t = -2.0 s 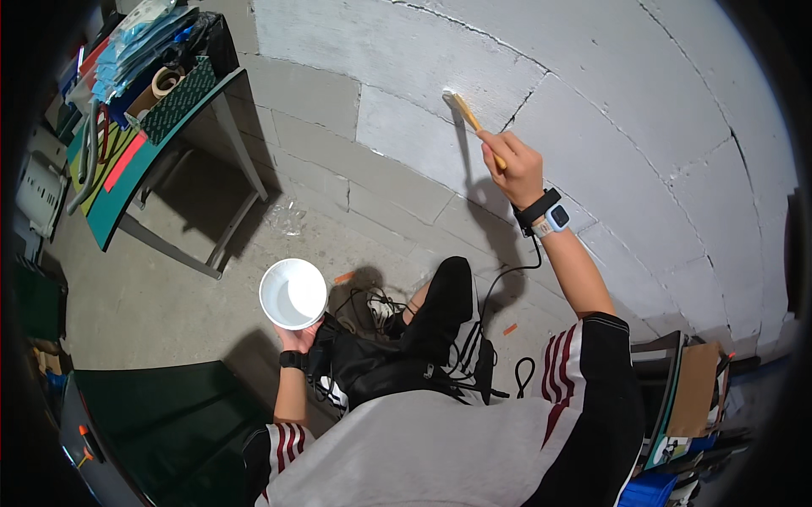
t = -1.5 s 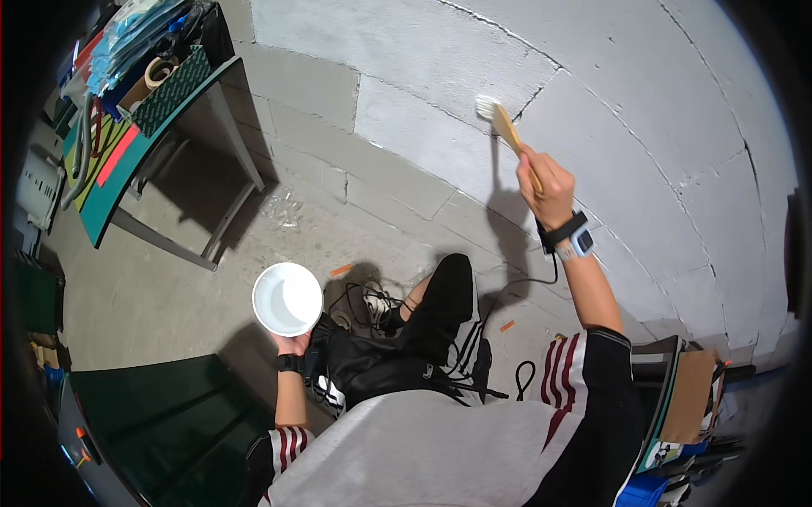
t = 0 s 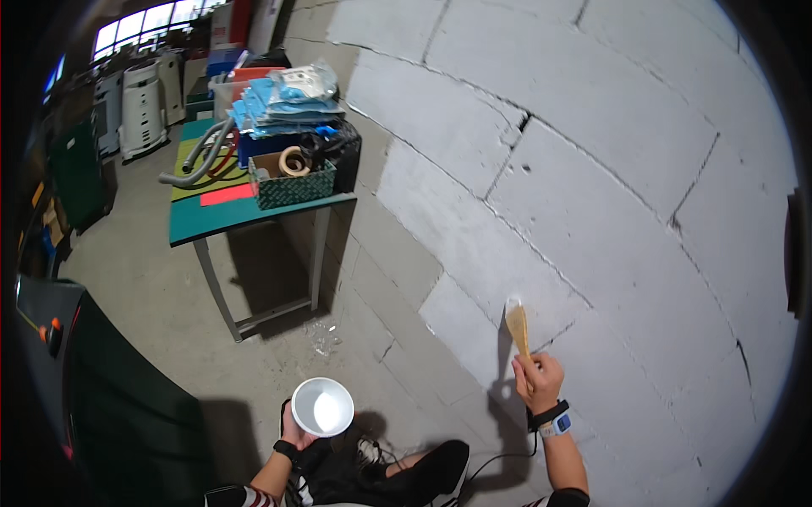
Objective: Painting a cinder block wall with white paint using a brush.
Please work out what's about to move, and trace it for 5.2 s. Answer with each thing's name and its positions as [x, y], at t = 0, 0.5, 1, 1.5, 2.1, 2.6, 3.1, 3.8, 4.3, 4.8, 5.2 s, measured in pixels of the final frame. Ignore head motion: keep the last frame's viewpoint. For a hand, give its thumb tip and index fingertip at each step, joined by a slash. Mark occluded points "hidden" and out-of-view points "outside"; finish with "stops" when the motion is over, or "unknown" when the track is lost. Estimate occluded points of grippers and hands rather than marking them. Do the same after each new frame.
wooden-handled paintbrush: [521, 340] [508, 317] [538, 360] [537, 359] [538, 371] [533, 369] [532, 370] [539, 360] [529, 365] [525, 352] [520, 354]
white plastic paint tub: [322, 407] [320, 405] [316, 405] [303, 409] [288, 406] [293, 406] [295, 402] [291, 399] [301, 406] [312, 402] [321, 405]
left hand: [293, 398]/[318, 396] [290, 398]/[315, 394] [288, 399]/[313, 397] [277, 405]/[300, 401] [272, 402]/[295, 400] [273, 400]/[297, 399] [277, 397]/[302, 396] [276, 396]/[301, 395] [280, 403]/[301, 399] [281, 398]/[306, 395] [289, 398]/[310, 396]
right hand: [518, 363]/[520, 355] [510, 338]/[510, 336] [535, 374]/[535, 373] [537, 378]/[537, 378] [535, 389]/[535, 388] [527, 389]/[529, 387] [524, 392]/[525, 391] [531, 383]/[533, 373] [531, 380]/[530, 377] [525, 362]/[527, 346] [521, 367]/[518, 358]

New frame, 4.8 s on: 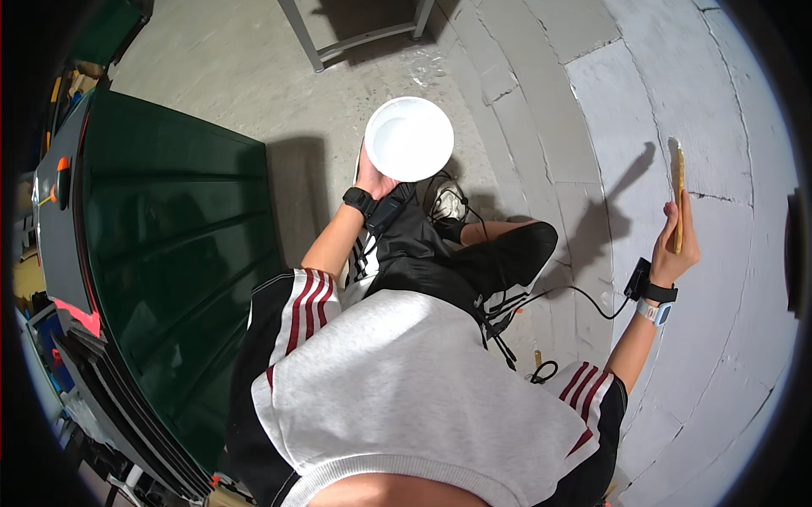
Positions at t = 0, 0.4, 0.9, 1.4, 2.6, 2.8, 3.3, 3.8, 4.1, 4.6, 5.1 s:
wooden-handled paintbrush: [679, 193] [678, 194] [672, 192] [675, 162] [670, 212] [673, 208] [671, 227] [665, 169] [670, 225] [663, 212] [664, 216]
white plastic paint tub: [409, 139] [417, 143] [380, 141] [386, 138] [376, 139] [376, 131] [366, 133] [386, 139] [366, 131] [372, 138] [388, 136]
left hand: [370, 132]/[402, 129] [379, 132]/[406, 132] [362, 137]/[395, 135] [366, 132]/[401, 133] [360, 132]/[392, 132] [362, 128]/[394, 129] [352, 130]/[385, 129] [365, 129]/[397, 130] [353, 127]/[386, 128] [350, 132]/[384, 131] [362, 130]/[392, 131]
right hand: [674, 204]/[684, 189] [671, 207]/[674, 197] [659, 213]/[664, 202] [662, 185]/[667, 176] [655, 225]/[660, 217] [659, 224]/[663, 217] [656, 242]/[662, 233] [649, 192]/[654, 182] [654, 240]/[660, 232] [649, 230]/[653, 222] [651, 233]/[655, 226]

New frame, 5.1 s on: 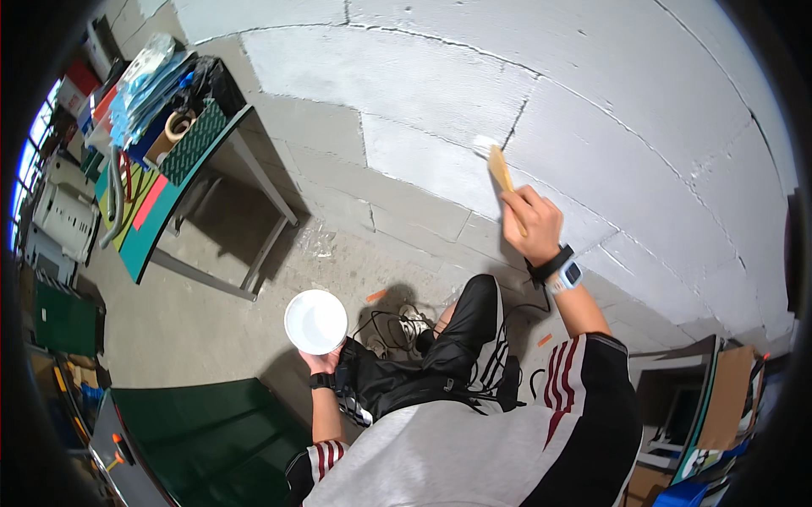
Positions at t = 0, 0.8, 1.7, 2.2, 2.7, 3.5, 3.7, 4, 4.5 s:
wooden-handled paintbrush: [505, 181] [487, 139] [495, 135] [499, 136] [461, 117] [515, 147] [519, 175] [497, 176] [506, 176]
white plastic paint tub: [316, 322] [326, 321] [310, 317] [310, 304] [320, 299] [307, 305] [298, 317] [298, 308] [295, 316]
left hand: [296, 332]/[317, 316] [308, 333]/[321, 318] [335, 321]/[332, 305] [331, 317]/[333, 301] [323, 316]/[330, 301] [293, 318]/[309, 306] [292, 324]/[305, 311] [293, 318]/[308, 306] [290, 326]/[302, 312]
right hand: [511, 206]/[506, 198] [496, 165]/[490, 157] [499, 152]/[494, 143] [503, 161]/[500, 153] [469, 145]/[465, 133] [515, 179]/[515, 170] [526, 200]/[522, 195] [498, 203]/[496, 196] [506, 195]/[503, 191]

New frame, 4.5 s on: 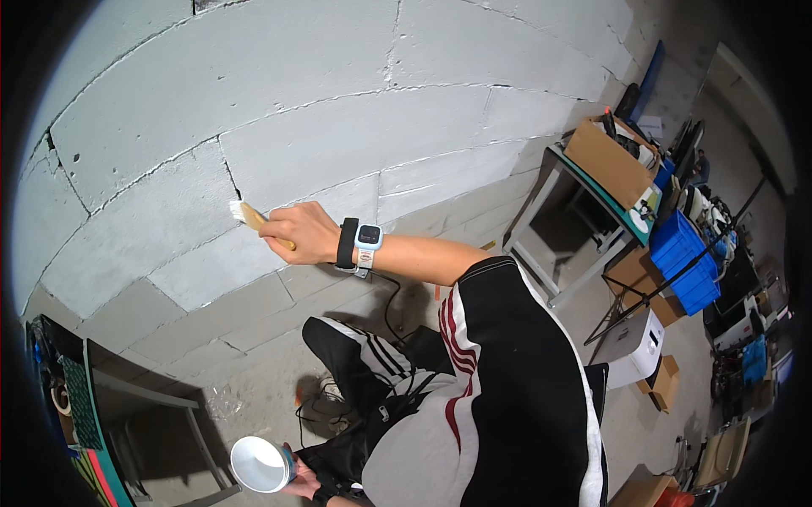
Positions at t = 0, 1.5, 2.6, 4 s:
wooden-handled paintbrush: [260, 224] [263, 427] [257, 419] [259, 330]
white plastic paint tub: [261, 464] [276, 429] [276, 427] [250, 395]
left hand: [266, 474]/[263, 456] [272, 466]/[270, 438] [271, 464]/[271, 435] [245, 431]/[253, 402]
right hand: [271, 237]/[267, 236] [256, 418]/[255, 417] [248, 409]/[253, 411] [266, 301]/[260, 317]

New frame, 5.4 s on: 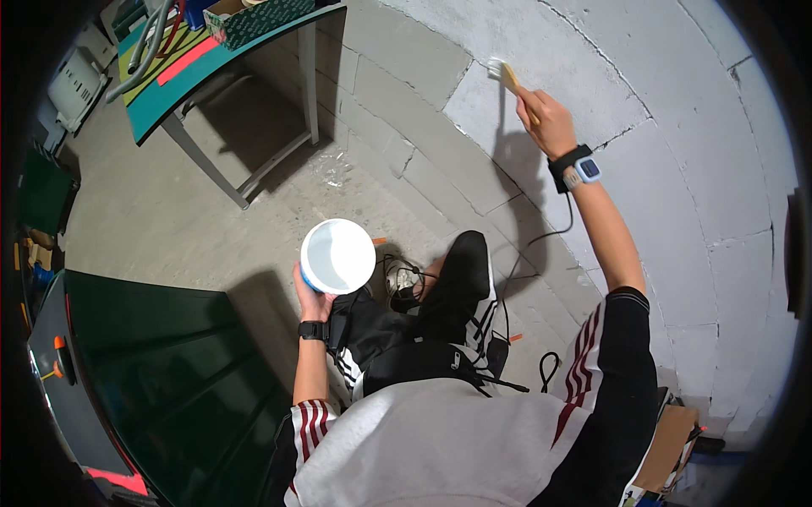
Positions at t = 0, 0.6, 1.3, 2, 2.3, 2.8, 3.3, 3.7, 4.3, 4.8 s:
wooden-handled paintbrush: [515, 87] [555, 124] [548, 117] [516, 89] [572, 144] [540, 121] [528, 118] [569, 155] [529, 106] [509, 87]
white plastic paint tub: [337, 257] [326, 268] [305, 270] [294, 267] [297, 265] [290, 265] [286, 263] [290, 264] stops
left hand: [294, 260]/[321, 250] [284, 270]/[305, 257] [273, 279]/[289, 264] [270, 280]/[293, 264] [268, 280]/[290, 264] [268, 279]/[289, 262] [266, 278]/[289, 263] [264, 278]/[287, 264] stops
right hand: [521, 104]/[519, 93] [560, 135]/[556, 126] [558, 135]/[552, 122] [524, 102]/[519, 94] [571, 144]/[567, 137] [545, 148]/[544, 142] [531, 138]/[533, 131] [569, 173]/[566, 156] [536, 125]/[530, 110] [515, 109]/[511, 95]

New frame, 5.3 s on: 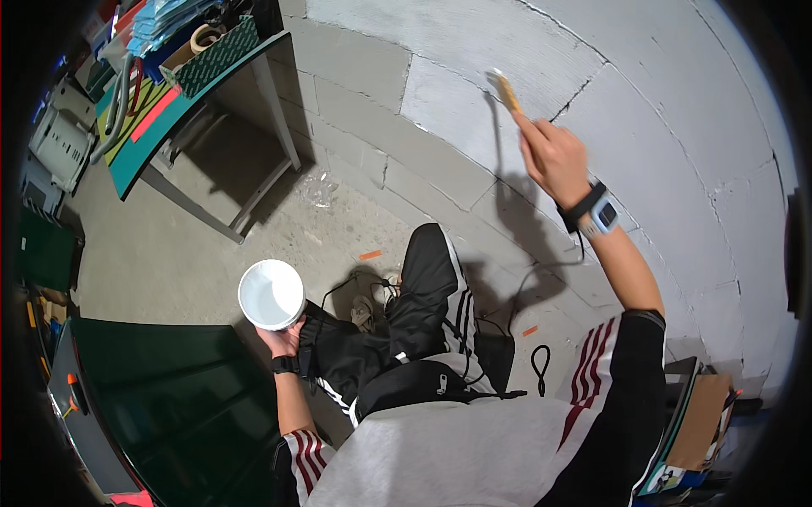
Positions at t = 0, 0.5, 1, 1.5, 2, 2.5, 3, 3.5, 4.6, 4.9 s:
wooden-handled paintbrush: [514, 108] [524, 119] [534, 124] [556, 150] [552, 146] [508, 124] [512, 126] [509, 125] [464, 106] [520, 141]
white plastic paint tub: [272, 295] [269, 296] [260, 304] [256, 305] [263, 300] [257, 300] [259, 300] [262, 299] [268, 307] [266, 306]
right hand: [525, 137]/[517, 116] [537, 151]/[528, 131] [542, 151]/[534, 134] [557, 163]/[551, 150] [550, 161]/[546, 149] [516, 150]/[507, 132] [516, 139]/[517, 128] [509, 140]/[508, 118] [476, 123]/[463, 101] [524, 156]/[514, 133]

